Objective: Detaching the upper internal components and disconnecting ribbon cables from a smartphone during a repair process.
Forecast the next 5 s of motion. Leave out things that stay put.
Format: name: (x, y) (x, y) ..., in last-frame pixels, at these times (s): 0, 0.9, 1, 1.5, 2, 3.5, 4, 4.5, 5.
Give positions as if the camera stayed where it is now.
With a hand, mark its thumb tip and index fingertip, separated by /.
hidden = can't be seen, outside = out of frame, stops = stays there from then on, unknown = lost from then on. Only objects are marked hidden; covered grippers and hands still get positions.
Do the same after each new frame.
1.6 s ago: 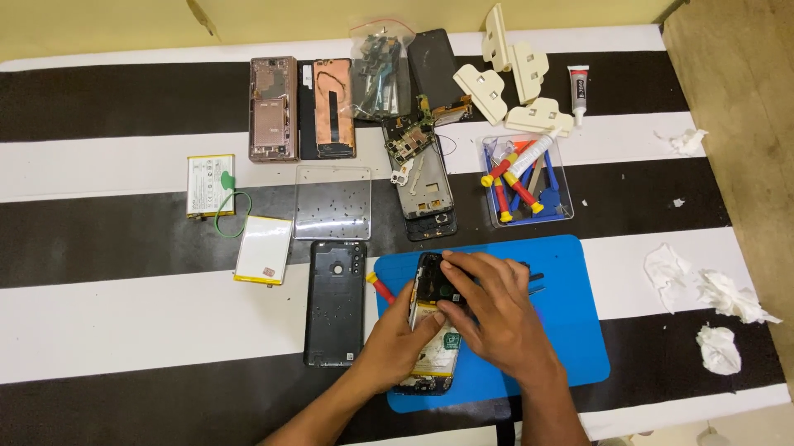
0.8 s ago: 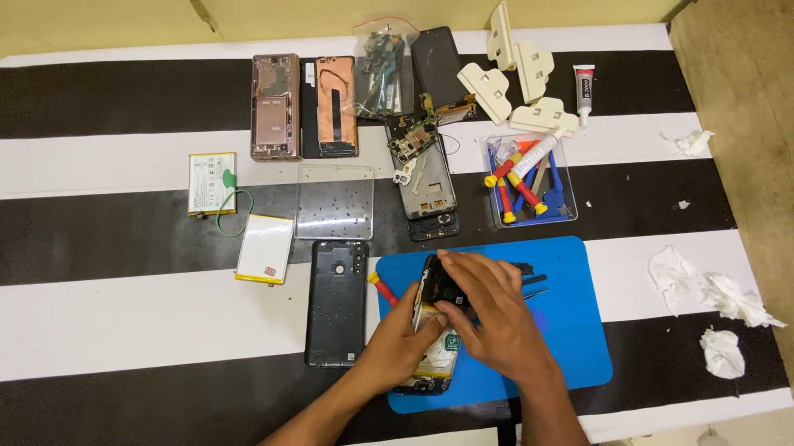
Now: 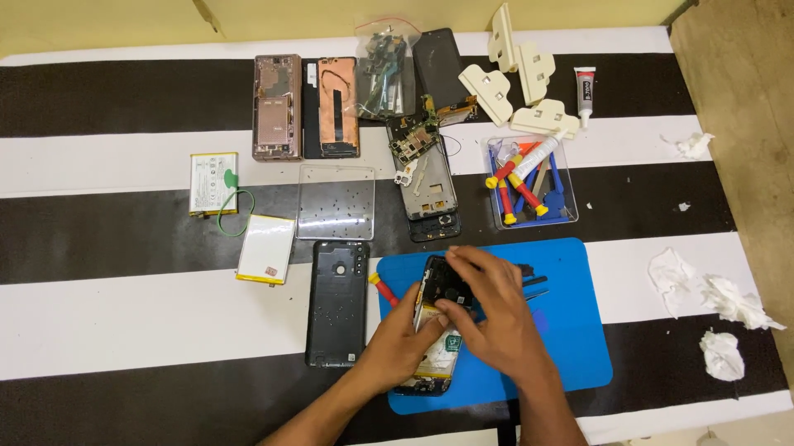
left hand: (449, 313)/(449, 302) (447, 314)/(451, 296) (448, 315)/(452, 299) (449, 316)/(452, 299) (445, 312)/(447, 290) (413, 295)/(446, 286) (427, 298)/(447, 288) (413, 295)/(444, 294) (419, 299)/(440, 305)
right hand: (441, 304)/(447, 255) (442, 307)/(447, 262) (444, 308)/(446, 263) (443, 312)/(442, 264) (442, 306)/(448, 262) (446, 302)/(437, 275) (446, 302)/(440, 272) (449, 305)/(449, 264) (447, 303)/(450, 263)

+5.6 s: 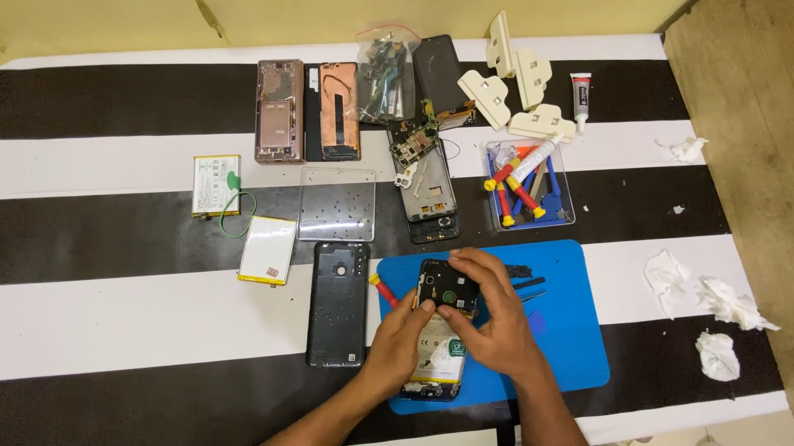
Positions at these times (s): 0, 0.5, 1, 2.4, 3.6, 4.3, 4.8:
left hand: (429, 302)/(447, 297) (434, 304)/(447, 300) (439, 309)/(445, 297) (448, 314)/(445, 295) (453, 322)/(449, 309) (457, 328)/(455, 314) (454, 326)/(448, 308)
right hand: (443, 309)/(451, 260) (475, 283)/(468, 244) (464, 285)/(452, 267) (454, 290)/(443, 263) (464, 288)/(446, 279) (459, 286)/(438, 272) (499, 289)/(458, 269)

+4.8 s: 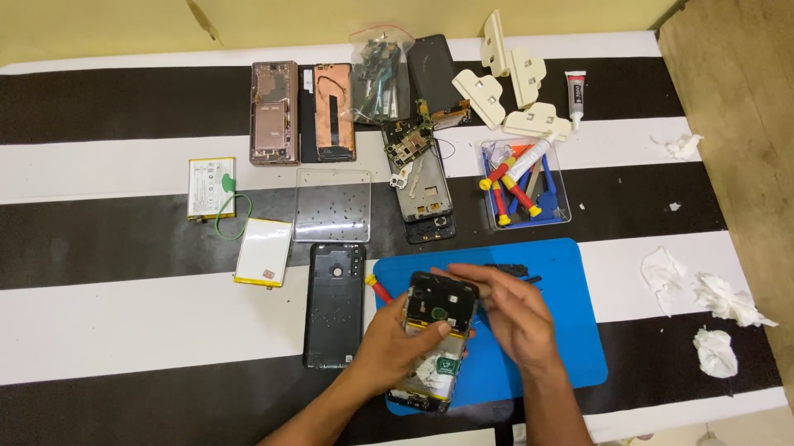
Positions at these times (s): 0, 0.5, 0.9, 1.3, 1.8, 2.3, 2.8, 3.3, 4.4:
left hand: (450, 326)/(445, 307) (437, 314)/(434, 298) (437, 313)/(435, 295) (438, 314)/(436, 301) (439, 314)/(436, 300) (443, 320)/(438, 307) (431, 308)/(428, 297) stops
right hand: (494, 287)/(453, 268) (451, 300)/(433, 297) (451, 298)/(450, 319) (455, 292)/(466, 319) (457, 287)/(471, 317) (462, 287)/(462, 313) (446, 311)/(424, 283) (443, 309)/(424, 286) (447, 295)/(428, 292)

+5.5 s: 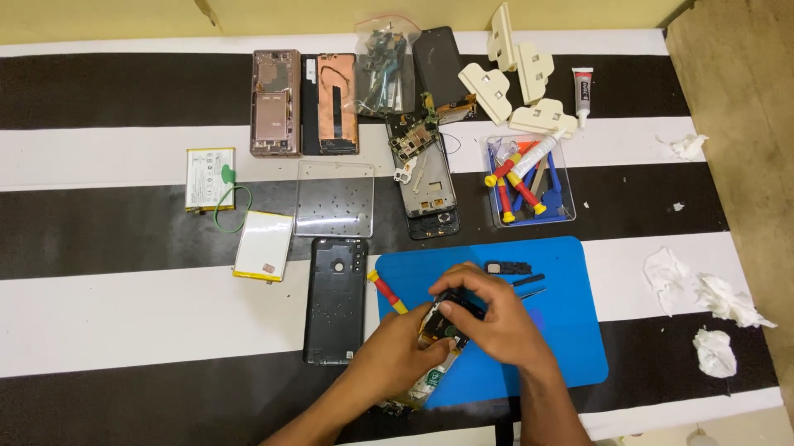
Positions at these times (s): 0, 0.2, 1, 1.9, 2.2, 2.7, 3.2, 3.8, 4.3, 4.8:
opened smartphone with exposed battery: (428, 351) (429, 351) (425, 348) (424, 345) (421, 345) (406, 314) (388, 299) (401, 308) (358, 281) (339, 275)
small black screwdriver: (526, 280) (526, 280) (526, 280) (526, 280) (526, 280) (526, 280) (525, 285) (526, 278) (533, 255) (546, 257)
left hand: (453, 341)/(445, 329) (453, 341)/(445, 323) (445, 334)/(444, 325) (439, 328)/(435, 326) (439, 332)/(438, 325) (419, 288)/(417, 282) (407, 268)/(400, 273) (418, 281)/(412, 283) (377, 252)/(372, 248) (350, 241)/(343, 235)
right hand: (440, 303)/(431, 292) (439, 306)/(428, 299) (432, 309)/(425, 277) (427, 312)/(429, 295) (426, 312)/(428, 290) (524, 285)/(519, 273) (554, 286)/(544, 277) (531, 286)/(526, 279) (555, 255)/(559, 244) (399, 322)/(379, 277)

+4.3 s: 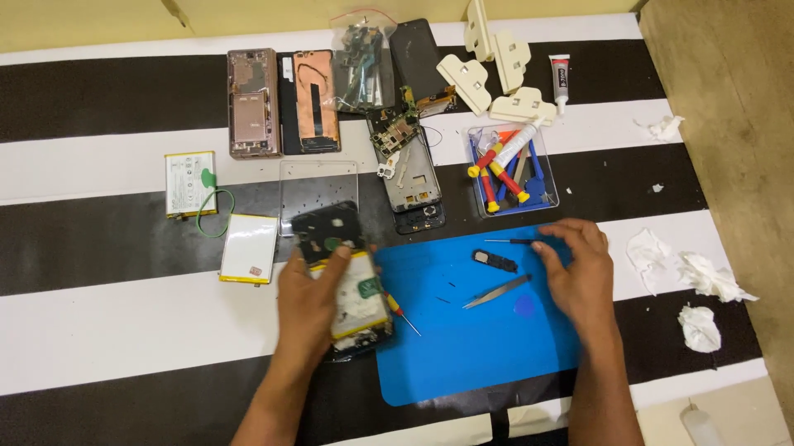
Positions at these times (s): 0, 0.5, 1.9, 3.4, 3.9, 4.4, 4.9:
opened smartphone with exposed battery: (344, 278) (325, 273) (380, 297) stops
red and yellow screwdriver: (396, 307) hidden (453, 229) (449, 233) (453, 233) stops
left hand: (361, 247)/(356, 244) (334, 238)/(327, 232) (398, 270)/(393, 268) (399, 272)/(394, 270) stops
right hand: (540, 242)/(543, 231) (388, 316)/(367, 273) (457, 235)/(463, 191) (453, 240)/(465, 198) (456, 238)/(467, 196) (457, 239)/(466, 198) (464, 238)/(475, 196)

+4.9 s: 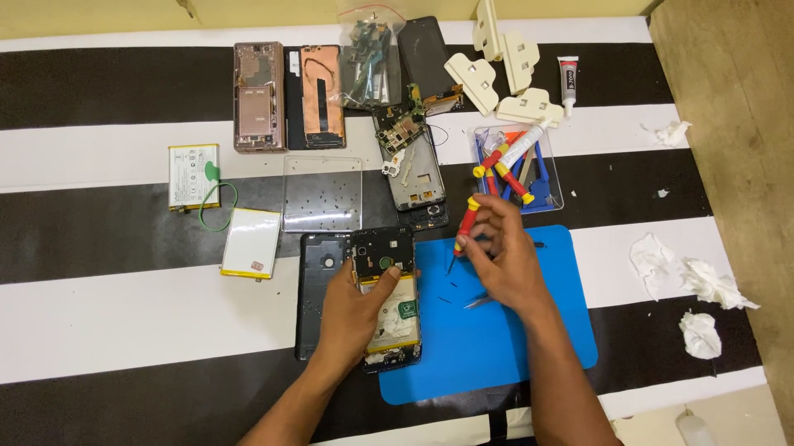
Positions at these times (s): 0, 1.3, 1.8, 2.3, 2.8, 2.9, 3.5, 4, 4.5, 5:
opened smartphone with exposed battery: (387, 299) (388, 300) (389, 300) (389, 300) (390, 298) (389, 299) (392, 301) (392, 302) (393, 302) (406, 313)
metal tweezers: (479, 301) (479, 301) (479, 301) (479, 301) (499, 261) (497, 263) (491, 267) (483, 268) (480, 270) (479, 275)
left hand: (406, 274)/(400, 271) (406, 273)/(400, 274) (408, 273)/(402, 274) (404, 275)/(399, 274) (406, 271)/(401, 270) (408, 273)/(403, 271) (408, 274)/(403, 274) (408, 276)/(402, 276) (411, 279)/(404, 278) (427, 292)/(420, 283)
right hand: (468, 238)/(480, 196) (467, 237)/(479, 198) (470, 237)/(486, 198) (501, 281)/(487, 269) (498, 273)/(492, 271) (486, 262)/(481, 262) (497, 260)/(481, 262) (490, 256)/(474, 264) (491, 256)/(474, 265) (485, 265)/(471, 272)

